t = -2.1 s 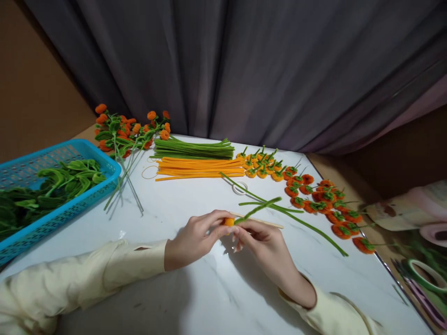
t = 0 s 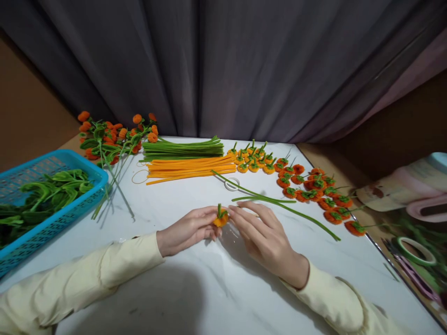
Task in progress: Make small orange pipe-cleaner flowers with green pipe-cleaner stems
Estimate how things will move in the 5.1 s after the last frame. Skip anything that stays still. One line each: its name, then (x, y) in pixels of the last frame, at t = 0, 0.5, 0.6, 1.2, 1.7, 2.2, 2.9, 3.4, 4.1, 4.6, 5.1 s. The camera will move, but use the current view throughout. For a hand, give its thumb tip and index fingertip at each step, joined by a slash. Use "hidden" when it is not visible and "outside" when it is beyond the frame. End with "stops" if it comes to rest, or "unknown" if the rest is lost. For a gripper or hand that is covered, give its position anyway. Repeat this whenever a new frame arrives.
orange pipe-cleaner flower with green stem: (221, 218) (225, 226) (225, 227) (223, 223) (223, 222) (223, 225) (221, 221) (224, 232) stops
left hand: (220, 214)/(229, 215) (226, 225)/(233, 223) (225, 224)/(232, 224) (221, 216)/(220, 213) (220, 216)/(221, 214) (221, 222)/(226, 219) (221, 217)/(224, 213) (224, 227)/(221, 230) (223, 224)/(225, 222) (222, 224)/(228, 224) (223, 220)/(228, 223)
right hand: (245, 228)/(227, 220) (225, 235)/(219, 227) (225, 236)/(219, 230) (224, 235)/(220, 219) (233, 226)/(227, 218) (237, 227)/(228, 228) (229, 229)/(225, 217) (225, 231)/(225, 223) (228, 228)/(226, 226) (227, 229)/(228, 229) (228, 228)/(230, 227)

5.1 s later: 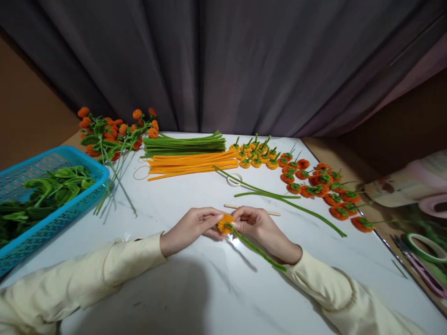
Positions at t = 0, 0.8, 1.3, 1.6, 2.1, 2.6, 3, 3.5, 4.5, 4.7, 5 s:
orange pipe-cleaner flower with green stem: (228, 225) (225, 220) (224, 222) (226, 226) (226, 227) (226, 219) (230, 219) (228, 224) (224, 217) (225, 218) (223, 215)
thin wooden stick: (252, 209) (252, 209) (252, 209) (252, 209) (252, 209) (252, 209) (252, 209) (252, 209) (253, 212) (241, 208) (241, 212)
left hand: (226, 216)/(230, 219) (225, 215)/(227, 213) (227, 218)/(227, 215) (227, 222)/(226, 223) (227, 222)/(224, 222) (221, 207)/(235, 219) (224, 214)/(226, 214) (230, 227)/(225, 222) (225, 222)/(227, 211) stops
right hand: (231, 224)/(233, 223) (246, 203)/(241, 203) (242, 225)/(234, 227) (245, 228)/(234, 234) (247, 233)/(233, 231) (242, 220)/(234, 224) (235, 225)/(234, 225) (231, 219)/(229, 220) (262, 213)/(257, 213) (249, 219)/(244, 219) (257, 225)/(247, 223)

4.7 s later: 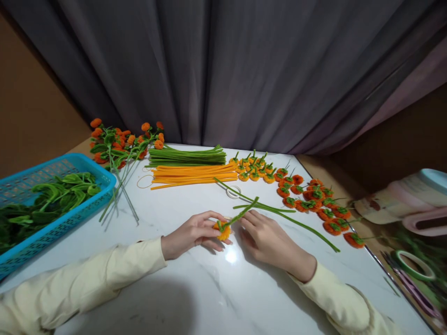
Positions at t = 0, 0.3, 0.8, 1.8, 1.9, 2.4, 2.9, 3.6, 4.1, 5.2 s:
orange pipe-cleaner flower with green stem: (224, 228) (222, 225) (219, 224) (223, 233) (223, 232) (223, 239) (221, 225) (221, 232) stops
thin wooden stick: (239, 220) (239, 223) (240, 242) (247, 244) (245, 247) (247, 244) (258, 224) (227, 232) hidden hidden
left hand: (224, 233)/(226, 223) (224, 230)/(226, 220) (221, 229)/(222, 220) (223, 231)/(227, 227) (222, 230)/(225, 226) (225, 236)/(227, 234) (222, 225)/(223, 220) (221, 237)/(227, 227) (220, 241)/(227, 225) (227, 229)/(221, 237)
right hand: (247, 230)/(242, 230) (254, 237)/(244, 234) (239, 245)/(228, 235) (252, 240)/(232, 229) (253, 242)/(232, 234) (254, 240)/(233, 235) (254, 229)/(244, 228) (227, 239)/(221, 245) (234, 249)/(219, 236) (242, 253)/(223, 223)

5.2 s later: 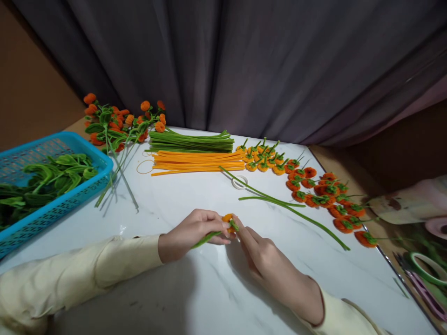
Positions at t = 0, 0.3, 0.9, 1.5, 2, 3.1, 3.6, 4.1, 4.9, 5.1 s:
orange pipe-cleaner flower with green stem: (228, 224) (229, 224) (228, 221) (228, 221) (226, 224) (226, 227) (226, 224) (225, 236) (226, 227) (226, 228)
left hand: (234, 223)/(227, 231) (227, 214)/(235, 213) (228, 217)/(238, 212) (227, 218)/(234, 216) (228, 216)/(234, 220) (228, 216)/(232, 229) (228, 212)/(229, 224) (230, 225)/(230, 231) (229, 223)/(229, 224) (230, 223)/(231, 225)
right hand: (248, 247)/(230, 216) (248, 241)/(230, 213) (243, 227)/(234, 212) (240, 226)/(232, 222) (240, 228)/(229, 224) (247, 230)/(229, 229) (238, 226)/(230, 219) (242, 231)/(236, 232) (254, 231)/(228, 226) (260, 233)/(227, 226)

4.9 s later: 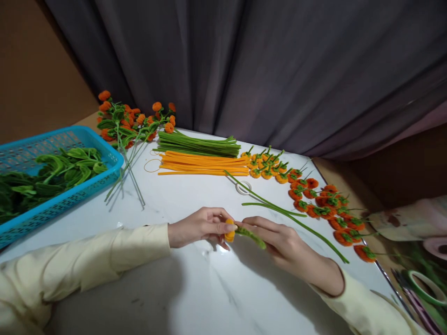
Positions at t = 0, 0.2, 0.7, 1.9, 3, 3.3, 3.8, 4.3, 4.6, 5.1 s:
orange pipe-cleaner flower with green stem: (231, 231) (232, 232) (230, 230) (235, 242) (233, 238) (233, 245) (236, 240) (229, 219) (230, 224) (231, 241)
thin wooden stick: hidden hidden (279, 240) (252, 243) (249, 247) (250, 247) (252, 248) (255, 229) (255, 239) (257, 269)
left hand: (236, 227)/(234, 228) (237, 227)/(235, 229) (235, 241)/(236, 230) (236, 250)/(241, 241) (231, 246)/(236, 241) (236, 255)/(240, 239) (238, 250)/(241, 233) (229, 211)/(237, 211) (230, 219)/(240, 224) (238, 232)/(236, 242)
right hand: (258, 237)/(234, 230) (264, 239)/(232, 230) (279, 246)/(272, 243) (241, 246)/(239, 253) (256, 253)/(257, 265) (250, 254)/(248, 264) (256, 249)/(255, 259) (257, 228)/(254, 233) (254, 231)/(246, 226) (245, 252)/(236, 247)

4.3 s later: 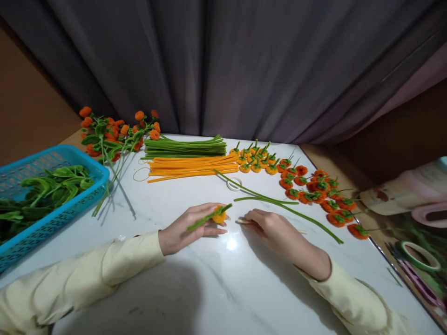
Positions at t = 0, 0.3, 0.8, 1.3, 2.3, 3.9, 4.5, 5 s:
orange pipe-cleaner flower with green stem: (219, 216) (220, 222) (221, 238) (223, 246) (224, 238) (227, 234) (228, 238) (227, 230)
thin wooden stick: (246, 222) (245, 232) (242, 261) stops
left hand: (217, 209)/(226, 207) (220, 216)/(231, 219) (228, 228)/(228, 238) (222, 238)/(232, 249) (227, 231)/(228, 239) unknown
right hand: (248, 221)/(246, 227) (244, 224)/(235, 221) (234, 246)/(225, 243) (232, 256)/(227, 254) (234, 256)/(227, 238) (240, 250)/(234, 234) (234, 245)/(236, 246) (242, 232)/(234, 236)

